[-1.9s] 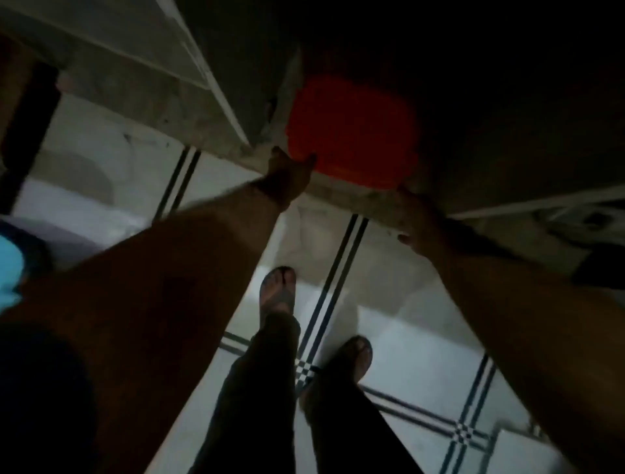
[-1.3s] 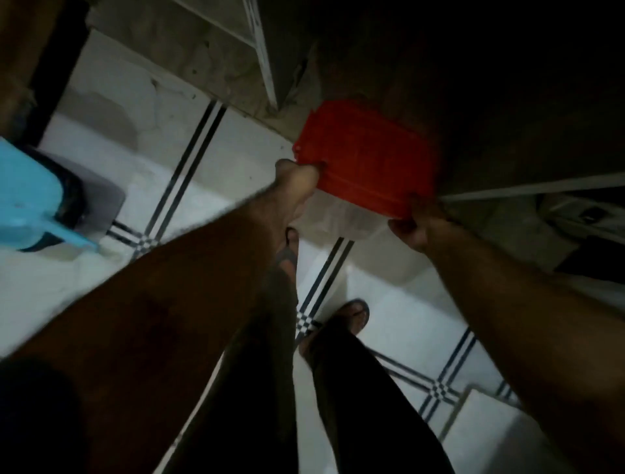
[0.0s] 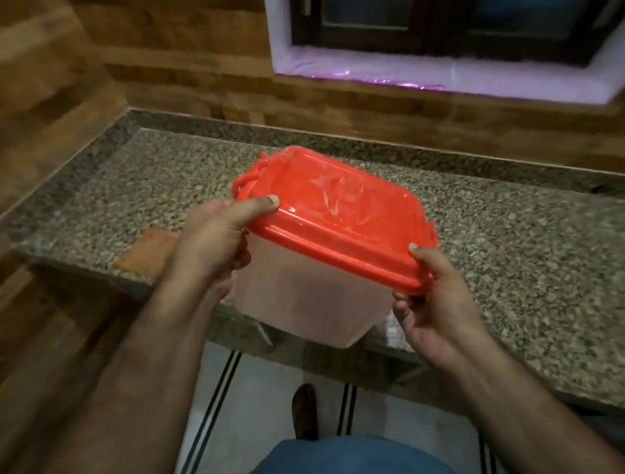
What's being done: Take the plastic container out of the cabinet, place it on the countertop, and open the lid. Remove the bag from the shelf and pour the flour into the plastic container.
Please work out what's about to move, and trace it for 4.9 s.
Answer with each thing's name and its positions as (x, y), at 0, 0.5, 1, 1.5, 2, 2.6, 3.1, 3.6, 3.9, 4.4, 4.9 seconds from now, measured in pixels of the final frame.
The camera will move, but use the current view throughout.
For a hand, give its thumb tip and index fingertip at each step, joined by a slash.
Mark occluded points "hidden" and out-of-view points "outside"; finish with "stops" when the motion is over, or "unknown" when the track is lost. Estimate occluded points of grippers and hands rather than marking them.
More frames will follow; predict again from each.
clear plastic container: (320, 283) (344, 232) (354, 229) (355, 236) (360, 230) (359, 228) (361, 196) (358, 206) (356, 206) (355, 219) (355, 219)
red plastic lid: (337, 215) (357, 204) (355, 207) (353, 212) (352, 213) (357, 195) (467, 91) (466, 224) (458, 249) (439, 264) (439, 264)
left hand: (273, 199)/(244, 214) (300, 209)/(295, 211) (287, 168)/(289, 198) (271, 190)/(283, 203) (265, 173)/(280, 180) (300, 172)/(271, 160) (408, 222)/(384, 225) (409, 238)/(359, 244) (410, 237)/(360, 243) (387, 192)/(358, 212) outside
right hand: (408, 249)/(399, 258) (404, 219)/(408, 231) (430, 184)/(422, 217) (439, 193)/(431, 226) (447, 182)/(428, 202) (403, 168)/(440, 149) (489, 96)/(551, 56) (448, 244)/(444, 237) (425, 289)/(433, 283) (449, 141)/(443, 167) outside

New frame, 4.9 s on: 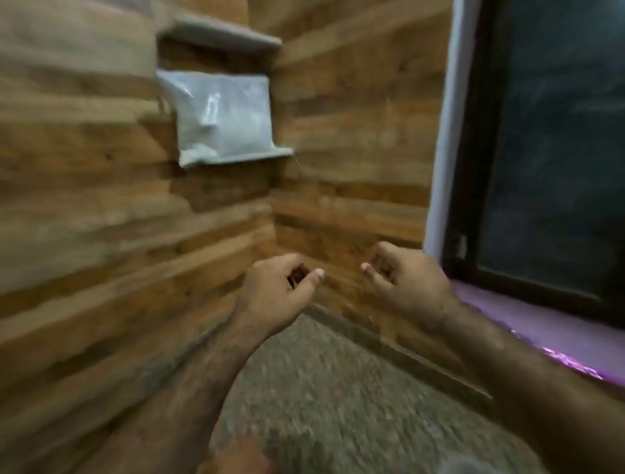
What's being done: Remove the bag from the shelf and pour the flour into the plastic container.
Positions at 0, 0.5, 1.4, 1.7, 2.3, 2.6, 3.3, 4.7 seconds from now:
white zippered flour bag: (223, 117) (208, 120) (209, 112) (215, 203) outside outside outside (317, 469)
left hand: (321, 271)/(310, 279) (170, 102)/(146, 85) (176, 44)/(181, 59) (212, 159)/(214, 177) outside outside outside outside
right hand: (362, 266)/(376, 270) (250, 97)/(243, 82) (255, 66)/(253, 66) (295, 162)/(294, 161) (364, 414)/(356, 406) (357, 438)/(346, 430) outside (349, 425)/(375, 456)

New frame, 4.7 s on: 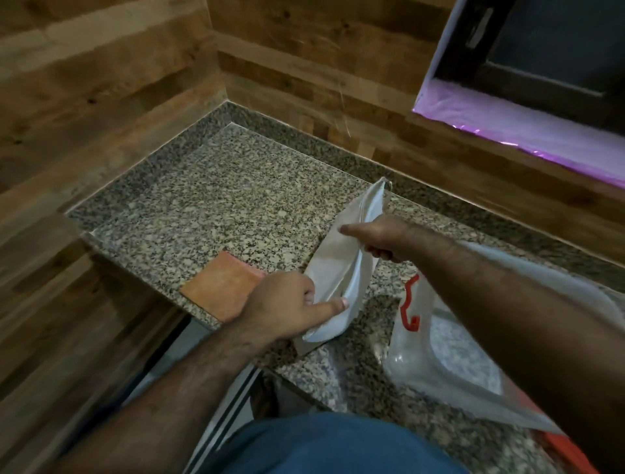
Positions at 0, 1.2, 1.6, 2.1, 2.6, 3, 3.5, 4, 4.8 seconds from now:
white zippered flour bag: (344, 264) (364, 172) (461, 155) (543, 155) (547, 175) (552, 218) (562, 241) (561, 252) (560, 273)
left hand: (346, 299)/(298, 307) (296, 104)/(301, 145) (391, 26)/(390, 78) outside outside outside/(584, 13) outside outside outside
right hand: (340, 226)/(364, 247) (379, 67)/(411, 117) outside/(518, 6) outside outside outside/(612, 218) outside/(588, 259) outside outside

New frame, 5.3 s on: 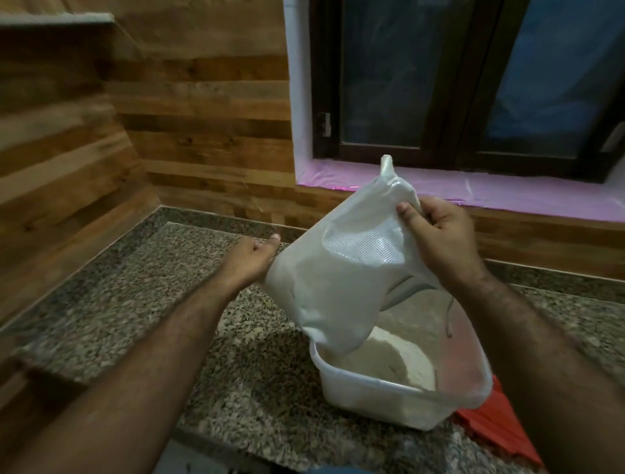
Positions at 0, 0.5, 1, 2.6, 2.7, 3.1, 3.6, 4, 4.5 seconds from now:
white zippered flour bag: (344, 264) (355, 271) (372, 285) hidden (395, 283) (384, 285) (387, 279) (390, 290) (389, 299)
left hand: (280, 232)/(275, 259) (274, 246)/(272, 265) (289, 212)/(275, 243) unknown
right hand: (402, 201)/(396, 203) (429, 215)/(418, 223) (482, 248)/(456, 249) unknown

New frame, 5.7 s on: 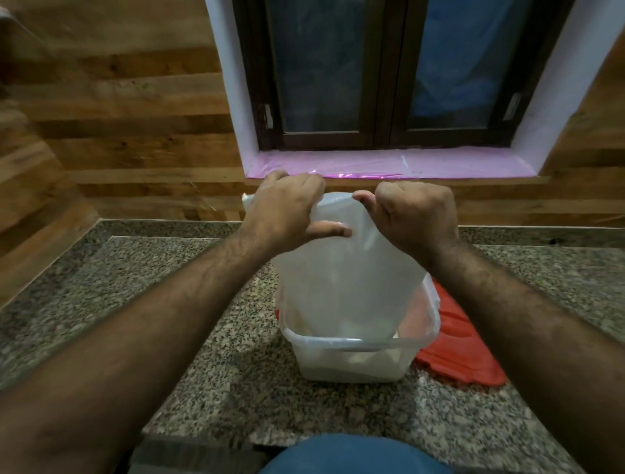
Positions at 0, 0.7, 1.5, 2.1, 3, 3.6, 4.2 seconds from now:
white zippered flour bag: (347, 266) (325, 244) (341, 225) (336, 225) (270, 206) (264, 212) (185, 274)
left hand: (350, 227)/(317, 196) (310, 185)/(272, 188) (296, 166)/(261, 181) (291, 185)/(254, 178) (210, 211)/(217, 225) (204, 221)/(209, 231) (141, 267)/(144, 278)
right hand: (361, 190)/(389, 208) (373, 206)/(403, 195) (434, 194)/(420, 233) (438, 197)/(416, 236) (347, 185)/(323, 207) (304, 202)/(297, 214) (217, 256)/(213, 239)

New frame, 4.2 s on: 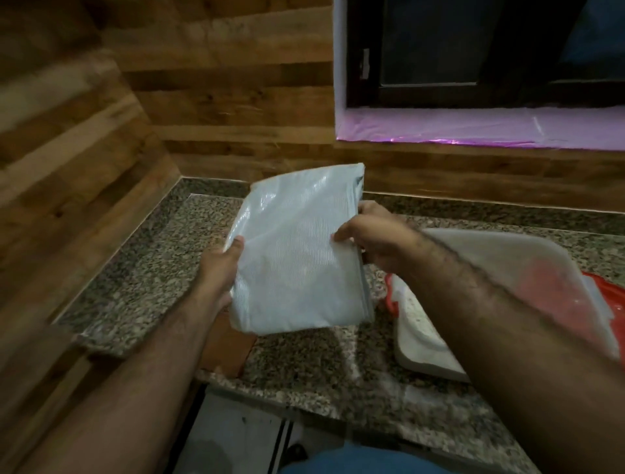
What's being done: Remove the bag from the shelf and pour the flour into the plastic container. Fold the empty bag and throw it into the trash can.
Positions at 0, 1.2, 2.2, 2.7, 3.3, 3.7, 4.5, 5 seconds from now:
clear plastic container: (503, 303) (503, 303) (503, 303) (480, 303) (479, 305) (489, 307) (473, 344) (472, 347)
red plastic lid: (576, 305) (576, 305) (576, 305) (576, 305) (596, 321) (547, 177) (464, 281) (460, 287)
white zippered flour bag: (298, 252) (312, 307) stops
left hand: (243, 236)/(243, 247) (262, 326)/(257, 297) (290, 282)/(294, 268) (477, 350)/(465, 327) (478, 350)/(434, 337) (499, 348)/(465, 322) (461, 258)/(418, 239) (454, 271)/(434, 265)
right hand: (336, 237)/(330, 215) (288, 340)/(312, 310) (309, 262)/(320, 246) (578, 272)/(569, 273) (591, 364)/(592, 360) outside (564, 264)/(571, 275) (554, 275)/(545, 279)

